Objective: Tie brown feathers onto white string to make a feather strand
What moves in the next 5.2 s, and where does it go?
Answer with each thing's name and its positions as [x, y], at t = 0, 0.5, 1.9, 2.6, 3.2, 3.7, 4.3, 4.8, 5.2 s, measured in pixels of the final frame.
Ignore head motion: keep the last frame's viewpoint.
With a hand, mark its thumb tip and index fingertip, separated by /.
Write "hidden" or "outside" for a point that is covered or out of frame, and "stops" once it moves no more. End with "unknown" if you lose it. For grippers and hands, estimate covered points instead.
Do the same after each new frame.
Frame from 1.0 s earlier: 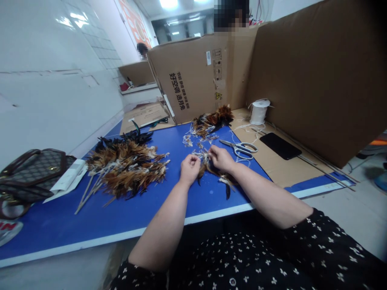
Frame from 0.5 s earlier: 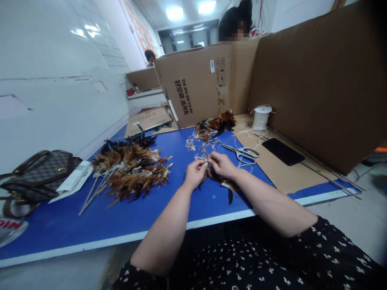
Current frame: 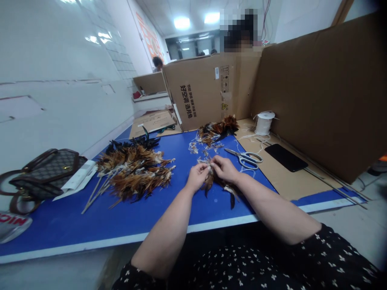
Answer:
brown feathers on white string: [209, 174] [210, 175] [207, 174] [205, 175] [205, 172] [205, 170] [204, 172] [205, 168] [210, 172]
left hand: [212, 167]/[211, 168] [211, 166]/[209, 168] [209, 164]/[206, 166] [208, 166]/[206, 163] [208, 166]/[206, 165] [207, 168]/[207, 169] [202, 166]/[201, 167] [202, 163]/[200, 166] [211, 167]/[210, 165]

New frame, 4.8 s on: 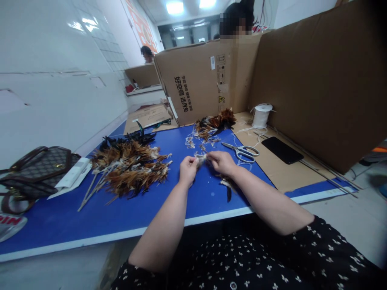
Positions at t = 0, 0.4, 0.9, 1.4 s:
brown feathers on white string: [201, 162] [207, 166] [198, 170] [195, 168]
left hand: [199, 158]/[197, 160] [207, 162]/[207, 159] [203, 161]/[202, 160] [201, 157]/[198, 161]

